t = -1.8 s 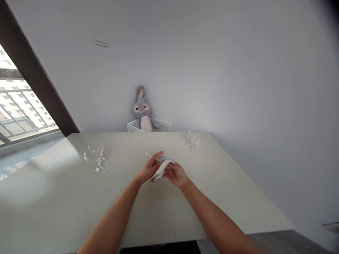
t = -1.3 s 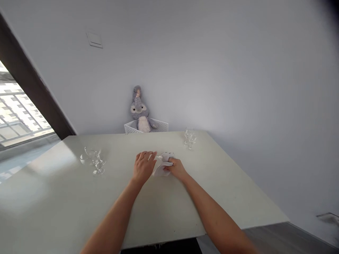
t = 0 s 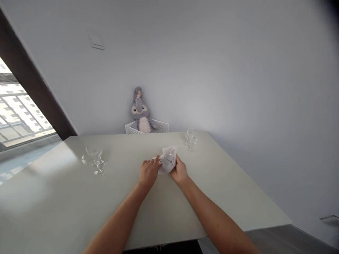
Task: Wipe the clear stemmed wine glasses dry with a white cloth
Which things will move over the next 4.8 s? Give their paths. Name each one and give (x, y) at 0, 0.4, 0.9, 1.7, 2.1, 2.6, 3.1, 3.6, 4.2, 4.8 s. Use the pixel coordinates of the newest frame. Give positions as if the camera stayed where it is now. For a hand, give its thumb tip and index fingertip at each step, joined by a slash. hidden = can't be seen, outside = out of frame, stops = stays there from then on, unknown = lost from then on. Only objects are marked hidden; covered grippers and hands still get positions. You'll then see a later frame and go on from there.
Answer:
white cloth: (168, 159) (167, 168) (162, 163) (158, 185) (163, 188) (163, 188) (163, 188) (163, 188) (159, 185) (167, 182)
clear stemmed wine glass: (166, 159) (167, 155) (153, 161) (149, 159) (167, 165) (197, 147) stops
clear stemmed wine glass: (98, 164) (98, 164) (98, 164) (98, 164) (98, 164) (98, 164) (98, 164) (98, 164) (93, 162) (155, 159)
left hand: (161, 164)/(160, 157) (163, 166)/(164, 158) (156, 157)/(152, 156) (157, 162)/(144, 153) (172, 173)/(162, 156) (167, 169)/(164, 158) (162, 164)/(161, 157) (97, 174)/(102, 169) (82, 168)/(93, 164) (156, 156)/(153, 155)
right hand: (175, 154)/(169, 155) (166, 161)/(164, 159) (164, 169)/(160, 164) (158, 175)/(158, 173) (167, 163)/(167, 162) (196, 152)/(196, 153) (199, 155)/(201, 154) (170, 160)/(172, 166) (161, 172)/(165, 176) (168, 161)/(167, 158)

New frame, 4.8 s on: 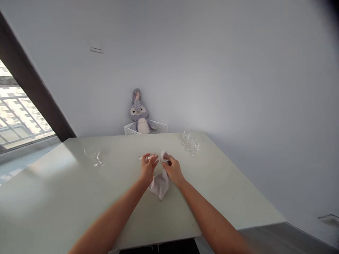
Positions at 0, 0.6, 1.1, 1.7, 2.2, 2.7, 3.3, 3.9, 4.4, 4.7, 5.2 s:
white cloth: (160, 181) (156, 169) (155, 172) (160, 170) (168, 151) (169, 160) (166, 162) (158, 174) (158, 161) (151, 173) (157, 186)
clear stemmed wine glass: (151, 159) (157, 159) (157, 159) (161, 162) (158, 154) (166, 161) (166, 153) (152, 160) (143, 157) (138, 154) (157, 166)
left hand: (152, 156)/(149, 156) (158, 163)/(158, 154) (156, 162)/(158, 155) (153, 165)/(156, 161) (146, 161)/(147, 158) (159, 167)/(160, 161) (163, 169)/(164, 161) (155, 160)/(153, 157) (141, 154)/(145, 156) (138, 154)/(137, 152) (162, 171)/(153, 155)
right hand: (164, 161)/(163, 158) (161, 163)/(159, 166) (161, 165)/(158, 166) (165, 167)/(163, 166) (164, 166)/(160, 158) (175, 150)/(171, 155) (163, 159)/(162, 160) (155, 168)/(156, 169) (159, 166)/(157, 156) (151, 174)/(151, 168) (159, 170)/(158, 168)

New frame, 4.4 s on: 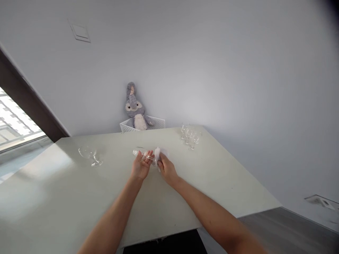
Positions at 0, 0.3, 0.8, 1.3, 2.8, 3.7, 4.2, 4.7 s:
white cloth: (158, 157) (152, 170) (159, 182) (159, 182) (149, 177) (163, 172) (156, 168) (156, 174)
clear stemmed wine glass: (143, 154) (138, 152) (158, 162) (193, 148) (199, 148) stops
clear stemmed wine glass: (91, 156) (91, 156) (91, 156) (91, 156) (90, 158) (149, 153) (154, 161) (153, 162)
left hand: (141, 151)/(144, 153) (137, 151)/(136, 149) (163, 167)/(152, 152) (156, 160)/(152, 150) (82, 163)/(94, 158) (153, 154)/(147, 145) (157, 162)/(157, 153) (152, 158)/(153, 153)
right hand: (159, 162)/(157, 152) (152, 170)/(152, 165) (160, 165)/(158, 164) (189, 156)/(188, 155) (150, 177)/(151, 178) (171, 154)/(169, 157) (157, 172)/(153, 166) (155, 173)/(154, 170)

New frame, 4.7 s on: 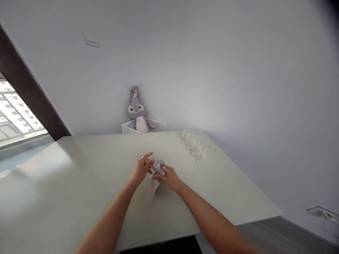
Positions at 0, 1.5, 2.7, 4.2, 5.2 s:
white cloth: (157, 176) (161, 158) (164, 169) (152, 194) (152, 194)
clear stemmed wine glass: (154, 164) (159, 159) (165, 156) (155, 167) (209, 161)
left hand: (154, 160)/(154, 156) (148, 164)/(149, 165) (160, 168)/(160, 160) (160, 171)/(149, 159) (160, 170)/(154, 156)
right hand: (156, 176)/(155, 172) (160, 171)/(156, 161) (161, 164)/(161, 164) (157, 171)/(160, 163) (206, 166)/(205, 167)

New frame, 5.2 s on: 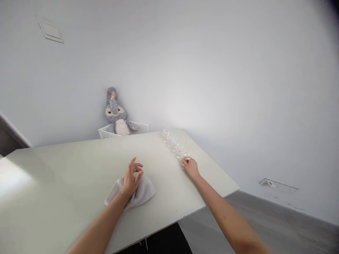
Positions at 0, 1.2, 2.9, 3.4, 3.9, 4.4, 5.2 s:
white cloth: (135, 192) (166, 168) (61, 197) (135, 170) (171, 198) (113, 222) (139, 210)
left hand: (141, 170)/(136, 158) (151, 164)/(158, 161) unknown
right hand: (184, 160)/(184, 162) (178, 185)/(173, 182) (42, 210)/(49, 194) (126, 176)/(127, 166) (162, 205)/(161, 188) (110, 247)/(100, 223) (180, 164)/(183, 158)

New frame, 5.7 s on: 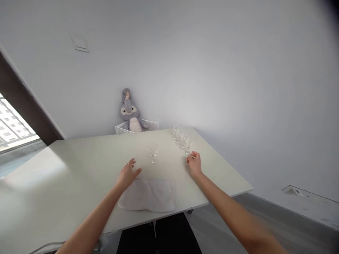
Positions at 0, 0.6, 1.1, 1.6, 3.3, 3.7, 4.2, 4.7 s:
clear stemmed wine glass: (184, 141) (184, 141) (184, 141) (184, 141) (107, 167) (105, 166) (97, 166) (97, 164)
clear stemmed wine glass: (189, 148) (159, 147) (112, 149) (102, 150) stops
clear stemmed wine glass: (153, 152) (130, 156) (105, 159) (98, 159) stops
clear stemmed wine glass: (180, 137) (180, 137) (180, 137) (180, 137) (176, 138) (152, 148) (115, 166) (101, 174)
left hand: (140, 167)/(135, 159) (135, 160)/(131, 155) (109, 167)/(107, 161) (105, 165)/(101, 160) (105, 177)/(101, 172) (111, 170)/(111, 169) (94, 175)/(94, 168) (106, 204)/(107, 208)
right hand: (188, 157)/(192, 151) (155, 156)/(156, 150) (113, 159)/(114, 152) (175, 158)/(176, 155) (174, 141)/(177, 138) (150, 152)/(151, 150) (119, 174)/(115, 170) (174, 138)/(177, 134)

